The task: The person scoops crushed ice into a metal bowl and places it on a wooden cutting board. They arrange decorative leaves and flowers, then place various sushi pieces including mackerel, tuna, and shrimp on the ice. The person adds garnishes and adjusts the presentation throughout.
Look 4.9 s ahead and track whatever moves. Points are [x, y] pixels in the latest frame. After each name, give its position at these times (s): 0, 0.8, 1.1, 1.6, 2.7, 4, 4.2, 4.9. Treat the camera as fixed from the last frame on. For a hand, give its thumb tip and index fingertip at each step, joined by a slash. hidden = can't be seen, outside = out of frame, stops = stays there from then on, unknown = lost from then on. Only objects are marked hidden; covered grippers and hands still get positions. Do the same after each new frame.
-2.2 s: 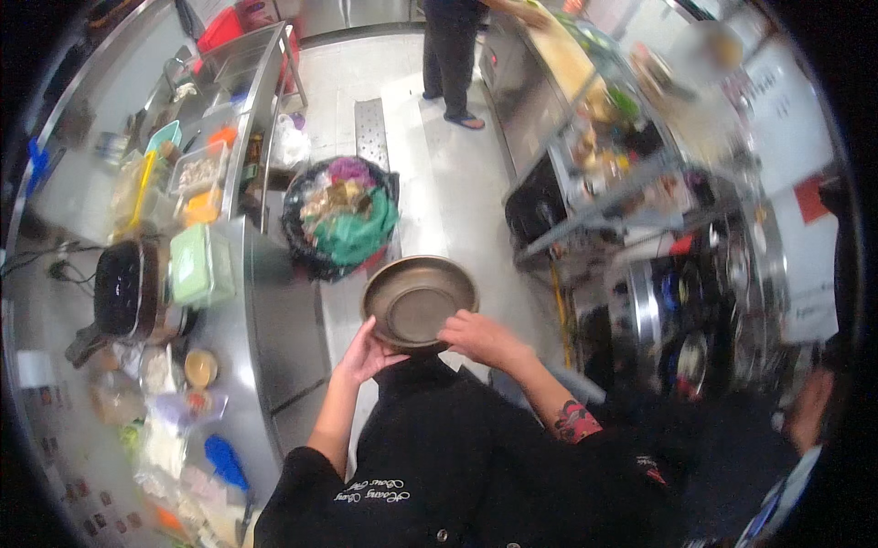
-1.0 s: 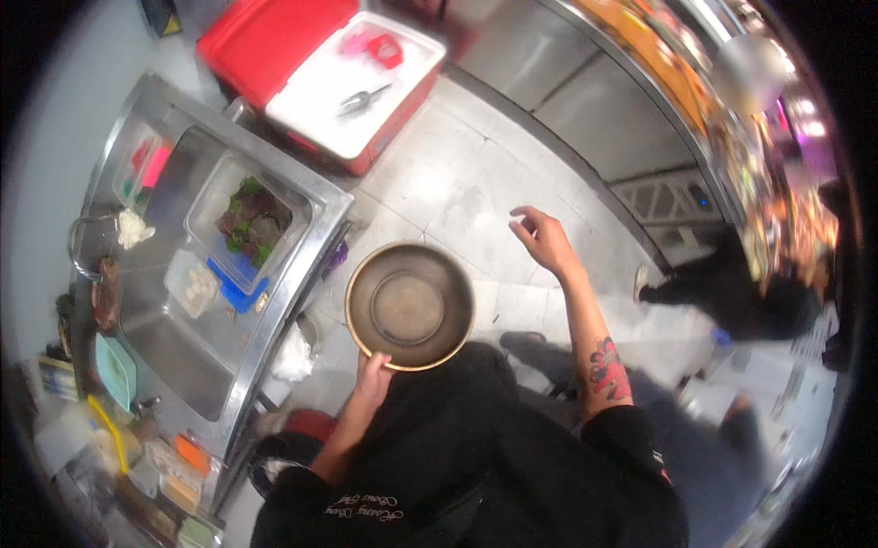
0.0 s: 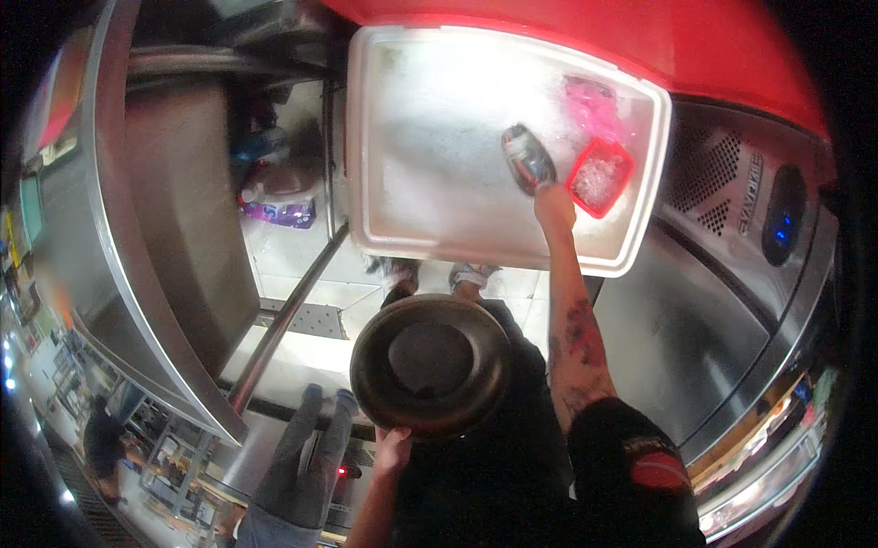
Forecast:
round metal bowl with gold rim: [429, 366] [393, 302] [411, 228] [345, 243] [369, 221] [442, 180] [435, 167] [313, 253]
metal ice scoop: [528, 162] [470, 168] [460, 183] [511, 208] [495, 164] hidden hidden [505, 178]
left hand: [406, 431]/[391, 398] [368, 368]/[354, 345] [393, 290]/[380, 264] [325, 313]/[318, 284] [338, 288]/[335, 265] [390, 227]/[383, 188] [388, 221]/[382, 182] [259, 320]/[276, 293]
right hand: [534, 179]/[540, 190] [482, 189]/[481, 184] [514, 213]/[509, 164] [526, 216]/[530, 212] [505, 177]/[513, 165] [415, 158]/[407, 106] [479, 166]/[503, 120] [443, 141]/[457, 102]

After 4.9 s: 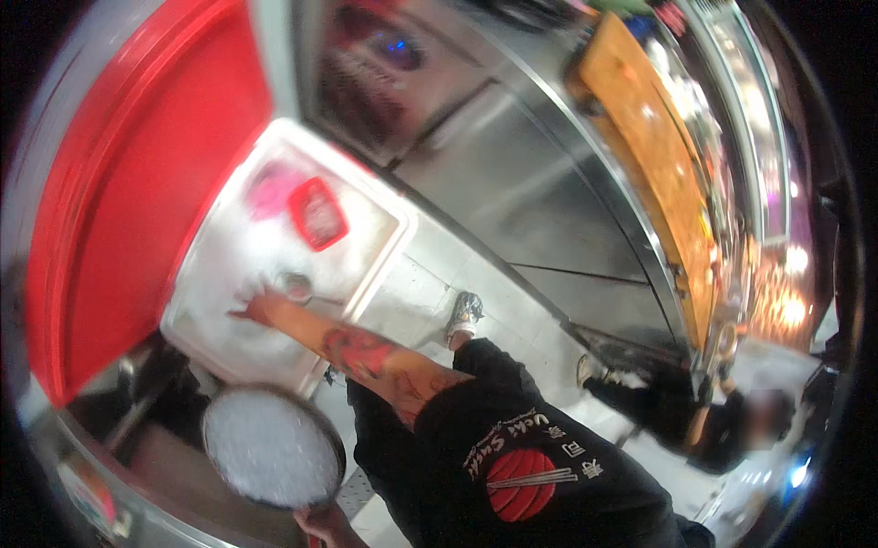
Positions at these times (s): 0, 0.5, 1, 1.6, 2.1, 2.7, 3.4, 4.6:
round metal bowl with gold rim: [273, 447] [602, 316] [630, 183] [679, 154] stops
left hand: [295, 505]/[292, 484] [491, 427]/[489, 419] [592, 208]/[573, 188] [656, 171]/[609, 107] [645, 165]/[639, 103] [393, 355]/[375, 300] outside outside
right hand: [241, 328]/[222, 303] [665, 291]/[637, 266] [671, 195]/[660, 197] [732, 92]/[734, 92] [652, 190]/[666, 147] [688, 142]/[678, 99] [613, 24]/[609, 31] outside

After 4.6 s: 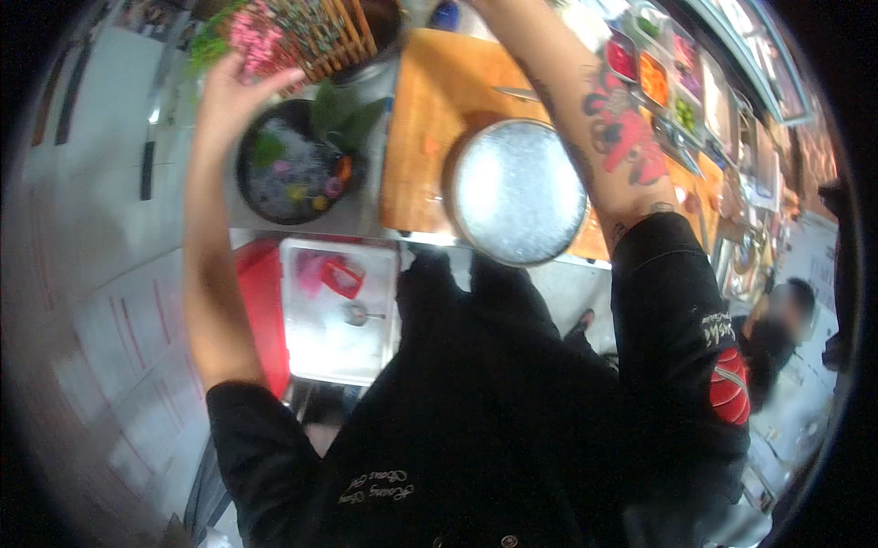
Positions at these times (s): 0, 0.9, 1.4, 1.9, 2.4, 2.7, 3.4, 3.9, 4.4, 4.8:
small bamboo fence decoration: [324, 33] [541, 118] [537, 115] [531, 124] stops
pink flower sprig: [261, 38] [495, 110] [385, 157] [472, 148] [453, 144] [500, 127] [482, 129] stops
dark green bamboo leaf bunch: [344, 118] [344, 118] [344, 118] [344, 118] [344, 118] [344, 118] [344, 118] [344, 118] [286, 117] [281, 141]
left hand: [303, 76]/[288, 55] [503, 146]/[480, 129] [403, 206]/[391, 185] [480, 197]/[472, 184] [472, 174]/[463, 166] [501, 156]/[485, 150] [485, 187]/[479, 168] [381, 167]/[356, 139] [311, 121]/[304, 107] [293, 147]/[269, 138]
right hand: outside [566, 95]/[559, 87] [557, 92]/[552, 75] [574, 107]/[567, 89] [519, 160]/[507, 156] [561, 173]/[550, 161] [514, 174]/[514, 165] [537, 195]/[533, 178] [527, 227]/[521, 210] [421, 194]/[408, 136]

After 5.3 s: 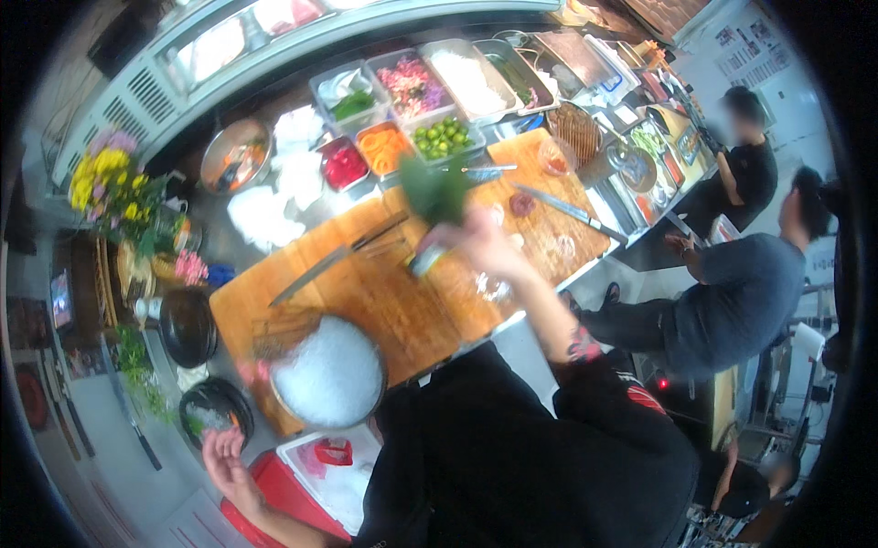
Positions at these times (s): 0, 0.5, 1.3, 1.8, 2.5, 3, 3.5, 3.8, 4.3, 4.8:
dark green bamboo leaf bunch: [435, 189] [500, 64] hidden hidden hidden hidden hidden hidden hidden hidden
fan of green bamboo leaves: hidden hidden [507, 86] [526, 62] [514, 74] [527, 57] [506, 53] [475, 37] [304, 381] [293, 382]
left hand: [236, 470]/[210, 427] [335, 418]/[311, 392] [316, 408]/[293, 387] [334, 430]/[307, 409] [336, 421]/[310, 396] [343, 408]/[314, 382] [421, 379]/[389, 346] [391, 404]/[375, 391] [303, 388]/[307, 378] [289, 399]/[288, 382]
right hand: [432, 235]/[425, 223] [504, 71]/[513, 73] [516, 94]/[522, 89] [524, 67]/[532, 61] [514, 80]/[524, 73] [530, 53]/[531, 53] [516, 57]/[524, 50] [471, 60]/[475, 49] [310, 375]/[308, 365] [305, 373]/[301, 365]

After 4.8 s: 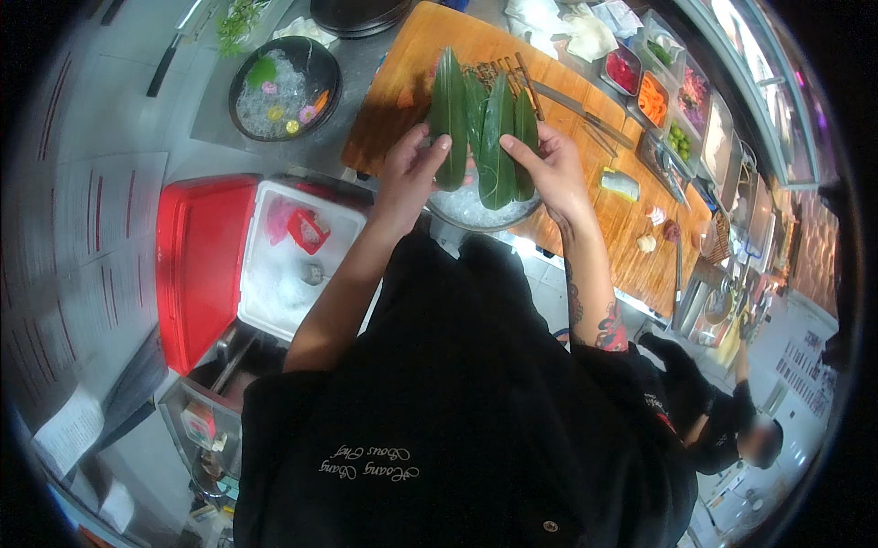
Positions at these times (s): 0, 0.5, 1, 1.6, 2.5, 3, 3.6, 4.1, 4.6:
fan of green bamboo leaves: [471, 132] [472, 125] [435, 129] [454, 131] [478, 136] [551, 92] [560, 97] [570, 80] [570, 80]
single green bamboo leaf: [525, 140] [515, 121] [540, 143] [717, 202] hidden hidden hidden hidden hidden
left hand: [449, 138]/[452, 126] [472, 167]/[466, 135] [403, 185]/[399, 166] [324, 301]/[324, 296] [424, 196]/[422, 180] [509, 148]/[505, 129] [510, 169]/[516, 154] [495, 176]/[503, 161] [331, 217]/[335, 194]
right hand: [503, 139]/[498, 129] [497, 138]/[496, 133] [519, 153]/[520, 138] [716, 199]/[712, 194] [535, 159]/[514, 143] [557, 146]/[549, 127] [526, 131]/[528, 125] [533, 176]/[543, 172] outside

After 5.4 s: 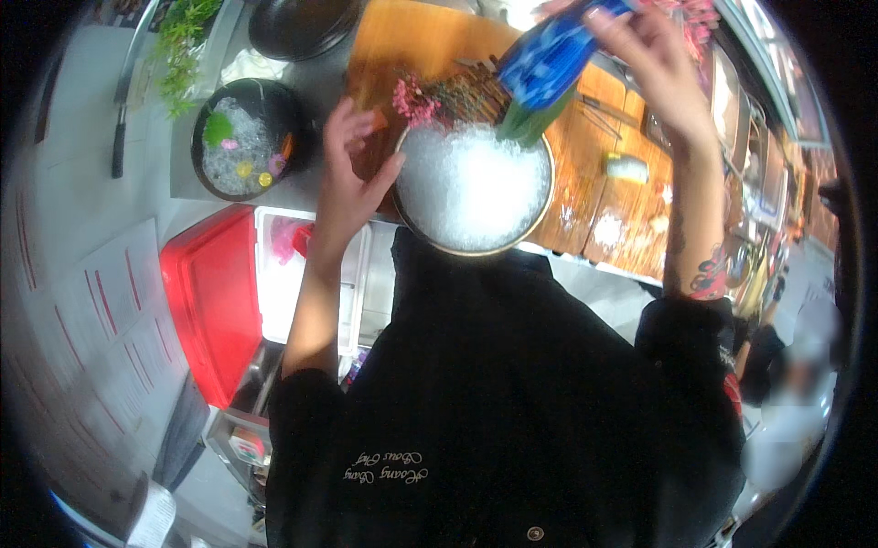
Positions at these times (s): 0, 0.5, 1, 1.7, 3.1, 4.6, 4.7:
blue vase with pink flowers: [551, 58] [476, 124] [484, 125] [479, 125] [473, 120] [430, 134] [430, 134]
left hand: [402, 163]/[348, 107] [470, 160]/[384, 89] [448, 139]/[363, 80] [465, 159]/[356, 87] [446, 143]/[385, 86] [450, 307]/[445, 295] [458, 308]/[454, 292]
right hand: [589, 7]/[568, 6] [472, 109]/[491, 94] [479, 107]/[500, 107] [475, 111]/[487, 96] [464, 117]/[481, 98] [702, 106]/[701, 104] [700, 107]/[697, 106]

